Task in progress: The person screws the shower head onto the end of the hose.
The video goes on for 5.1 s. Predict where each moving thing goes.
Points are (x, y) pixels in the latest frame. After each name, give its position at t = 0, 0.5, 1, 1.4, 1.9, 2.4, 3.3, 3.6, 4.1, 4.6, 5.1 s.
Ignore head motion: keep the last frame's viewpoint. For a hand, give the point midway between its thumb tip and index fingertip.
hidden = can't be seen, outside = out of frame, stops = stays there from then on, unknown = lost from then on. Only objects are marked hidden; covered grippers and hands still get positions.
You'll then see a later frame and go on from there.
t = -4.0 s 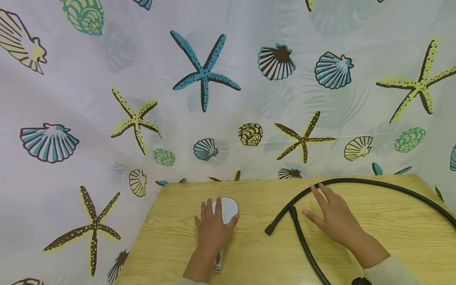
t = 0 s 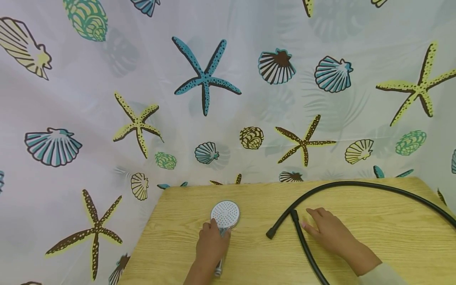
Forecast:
left hand: (210, 216) (209, 218) (209, 219) (208, 222) (209, 223) (211, 223) stops
right hand: (284, 209) (283, 211) (283, 211) (282, 212) (280, 214) (279, 216) (278, 219) stops

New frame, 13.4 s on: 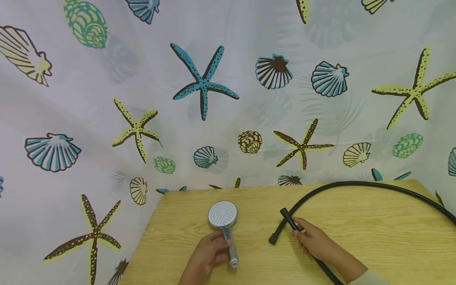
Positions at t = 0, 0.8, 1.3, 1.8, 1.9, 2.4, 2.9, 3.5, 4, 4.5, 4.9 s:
chrome shower head with white face: (224, 223) (223, 219) (221, 219) (219, 217) (219, 217) (220, 216) (221, 214) stops
left hand: (217, 227) (216, 224) (214, 223) (215, 222) (215, 221) (217, 219) (218, 219) (218, 216) stops

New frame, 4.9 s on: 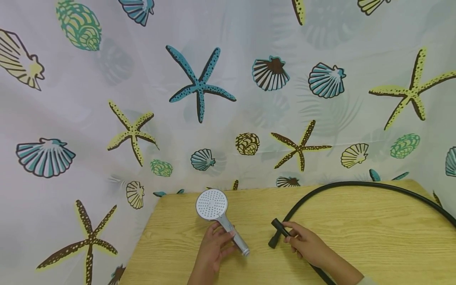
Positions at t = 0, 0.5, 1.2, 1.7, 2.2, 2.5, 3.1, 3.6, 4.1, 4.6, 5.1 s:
right hand: (266, 220) (265, 221) (263, 222) (262, 223) (262, 224) (262, 224) (262, 225) (261, 226) (261, 228) stops

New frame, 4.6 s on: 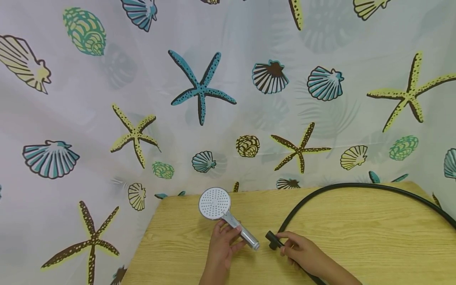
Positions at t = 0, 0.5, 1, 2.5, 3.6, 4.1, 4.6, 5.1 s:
right hand: (260, 231) (260, 232) (259, 233) (257, 238) (257, 240) stops

